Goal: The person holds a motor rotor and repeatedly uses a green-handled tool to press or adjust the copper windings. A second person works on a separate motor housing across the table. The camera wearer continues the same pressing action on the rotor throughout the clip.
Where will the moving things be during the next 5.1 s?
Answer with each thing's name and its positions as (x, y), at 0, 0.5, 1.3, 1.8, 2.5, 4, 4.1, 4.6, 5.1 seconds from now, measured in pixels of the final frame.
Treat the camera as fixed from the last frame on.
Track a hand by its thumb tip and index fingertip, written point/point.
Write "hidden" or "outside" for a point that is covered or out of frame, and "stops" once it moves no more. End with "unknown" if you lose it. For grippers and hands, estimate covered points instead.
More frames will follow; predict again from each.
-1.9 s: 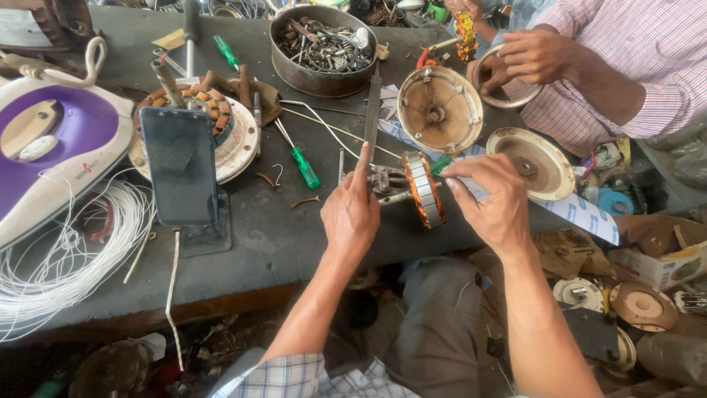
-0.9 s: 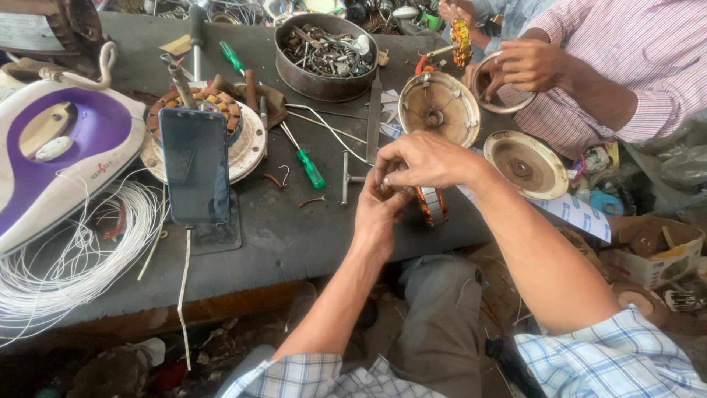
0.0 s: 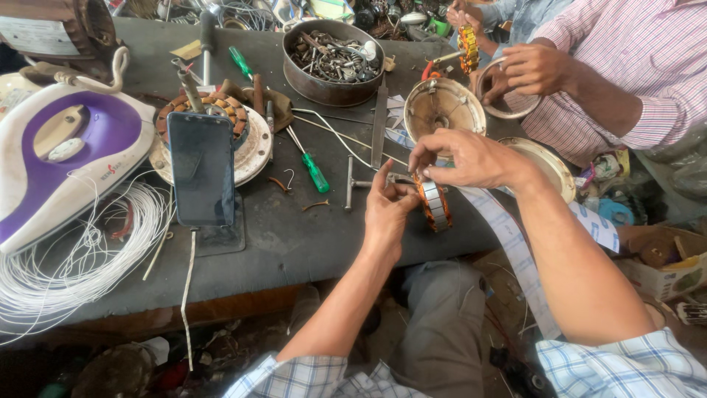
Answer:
copper-wound motor rotor with shaft: (433, 200) (435, 195) (435, 196) (430, 192) (438, 196) (420, 195) (421, 194) (422, 195) (426, 205)
left hand: (416, 198)/(389, 163) (429, 197)/(408, 151) (426, 205)/(406, 156) (411, 204)/(397, 162) (404, 206)/(401, 183) (400, 212)/(404, 185) (403, 211)/(407, 184) (402, 210)/(406, 183) (394, 207)/(394, 177)
right hand: (427, 176)/(415, 166) (453, 185)/(448, 172) (458, 199)/(457, 187) (456, 211)/(454, 190) (461, 227)/(463, 194) (432, 187)/(436, 182) (432, 189)/(437, 185) (451, 187)/(444, 176) (433, 193)/(427, 177)

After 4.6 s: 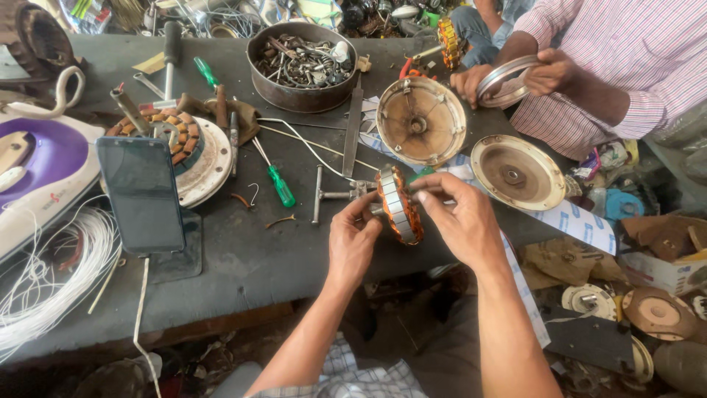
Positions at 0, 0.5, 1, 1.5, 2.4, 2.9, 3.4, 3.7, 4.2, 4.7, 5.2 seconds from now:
copper-wound motor rotor with shaft: (398, 206) (399, 218) (404, 228) (404, 228) (400, 213) (400, 211) (400, 213) (404, 234) (404, 234) (397, 223) (398, 215)
left hand: (377, 223)/(381, 193) (368, 219)/(367, 188) (347, 221)/(322, 176) (378, 217)/(353, 180) (381, 207)/(361, 174) (324, 196)/(383, 204) (306, 196)/(353, 196) (299, 193)/(341, 189) (346, 209)/(350, 187) (381, 213)/(360, 183) (359, 196)/(362, 176)
right hand: (422, 198)/(416, 186) (396, 210)/(389, 193) (362, 214)/(352, 212) (351, 209)/(346, 200) (419, 203)/(404, 190) (416, 216)/(415, 204) (414, 200)/(409, 189) (371, 207)/(364, 203) (351, 207)/(344, 199) (382, 189)/(379, 183) (419, 204)/(418, 195)

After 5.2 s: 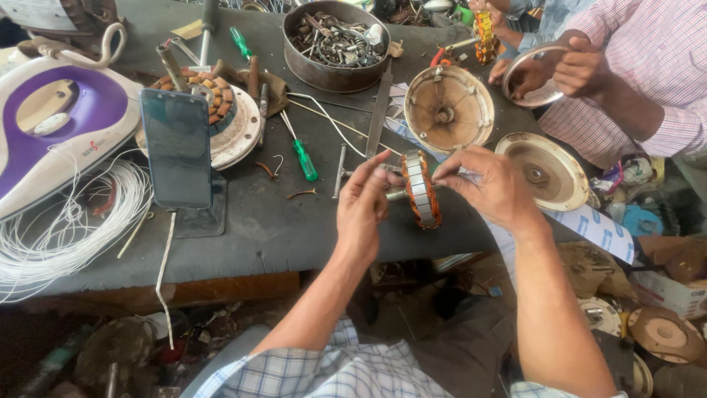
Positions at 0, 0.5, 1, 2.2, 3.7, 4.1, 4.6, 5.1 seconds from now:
copper-wound motor rotor with shaft: (420, 190) (420, 187) (424, 204) (424, 204) (420, 186) (420, 187) (422, 206) (422, 206)
left hand: (382, 170)/(386, 152) (323, 156)/(386, 166) (302, 150)/(366, 160) (390, 186)/(382, 163) (359, 169)/(345, 133) (349, 166)/(332, 127) (332, 162)/(315, 130) (371, 185)/(356, 149)
right hand: (441, 184)/(441, 174) (436, 194)/(437, 183) (403, 183)/(400, 168) (380, 155)/(372, 153) (438, 194)/(438, 182) (434, 181)/(431, 169) (378, 188)/(372, 184) (371, 169)/(367, 165)

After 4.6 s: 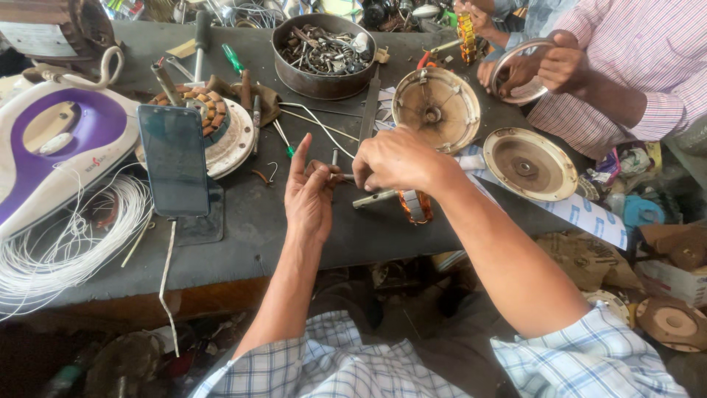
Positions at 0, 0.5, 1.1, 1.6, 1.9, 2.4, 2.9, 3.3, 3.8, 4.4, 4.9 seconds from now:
copper-wound motor rotor with shaft: (415, 205) (415, 205) (411, 195) (411, 188) (410, 189) (408, 187) (409, 188) (410, 199) stops
left hand: (325, 165)/(309, 136) (364, 185)/(349, 152) (393, 187)/(369, 151) (396, 190)/(370, 146) (398, 189)/(380, 154) (394, 189)/(387, 159) (389, 200)/(383, 151) (366, 186)/(362, 133) (356, 192)/(343, 142) (387, 190)/(364, 159) (401, 189)/(368, 146)
right hand: (371, 188)/(365, 184) (362, 170)/(359, 166) (391, 163)/(385, 155) (418, 174)/(418, 163) (427, 189)/(426, 178) (427, 192)/(427, 182) (427, 192)/(427, 182) (405, 183)/(401, 170) (371, 185)/(368, 180) (376, 172)/(370, 168) (409, 174)/(406, 161)

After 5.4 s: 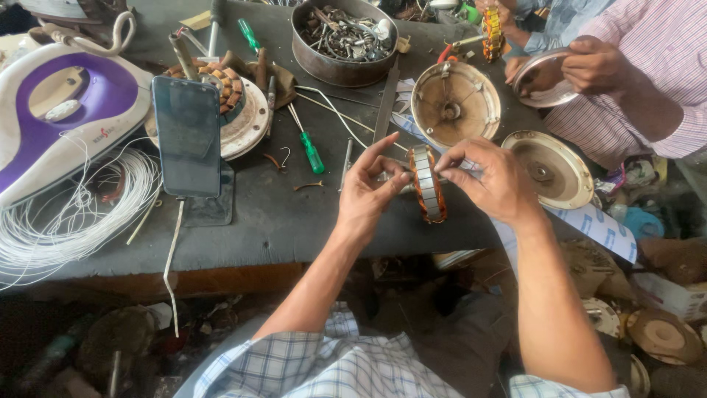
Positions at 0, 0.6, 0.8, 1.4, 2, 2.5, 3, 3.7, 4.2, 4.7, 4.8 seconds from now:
copper-wound motor rotor with shaft: (428, 185) (428, 183) (428, 181) (430, 205) (430, 205) (426, 192) (424, 185) (427, 183) (427, 202) stops
left hand: (408, 180)/(394, 137) (407, 191)/(405, 146) (387, 191)/(387, 148) (359, 173)/(357, 127) (398, 183)/(379, 150) (411, 181)/(382, 137) (410, 187)/(394, 135) (400, 192)/(394, 153) (378, 184)/(365, 137) (343, 169)/(317, 124) (342, 166)/(314, 126)
right hand: (442, 174)/(446, 164) (445, 187)/(447, 178) (446, 183)/(447, 173) (389, 170)/(388, 173) (376, 170)/(371, 161) (419, 161)/(416, 152) (441, 172)/(440, 163) (443, 188)/(444, 178) (406, 179)/(402, 169) (383, 180)/(378, 174) (379, 173)/(375, 168)

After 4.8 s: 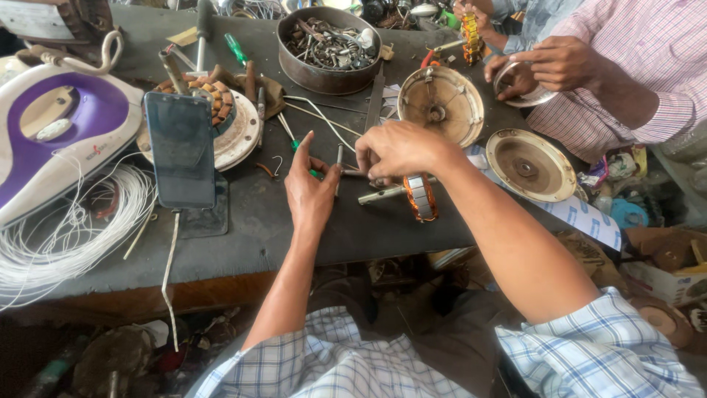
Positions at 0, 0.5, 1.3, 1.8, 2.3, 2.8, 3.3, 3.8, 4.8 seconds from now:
left hand: (337, 169)/(309, 132) (400, 185)/(383, 156) (405, 182)/(380, 150) (409, 185)/(384, 152) (405, 183)/(390, 159) (395, 179)/(385, 147) (389, 168)/(393, 144) (366, 170)/(376, 156) (363, 173)/(351, 150)
right hand: (374, 174)/(369, 170) (367, 159)/(364, 151) (425, 160)/(423, 147) (439, 174)/(440, 162) (435, 168)/(440, 160) (437, 181)/(441, 172) (435, 184)/(440, 174) (438, 177)/(435, 167) (383, 184)/(378, 177)

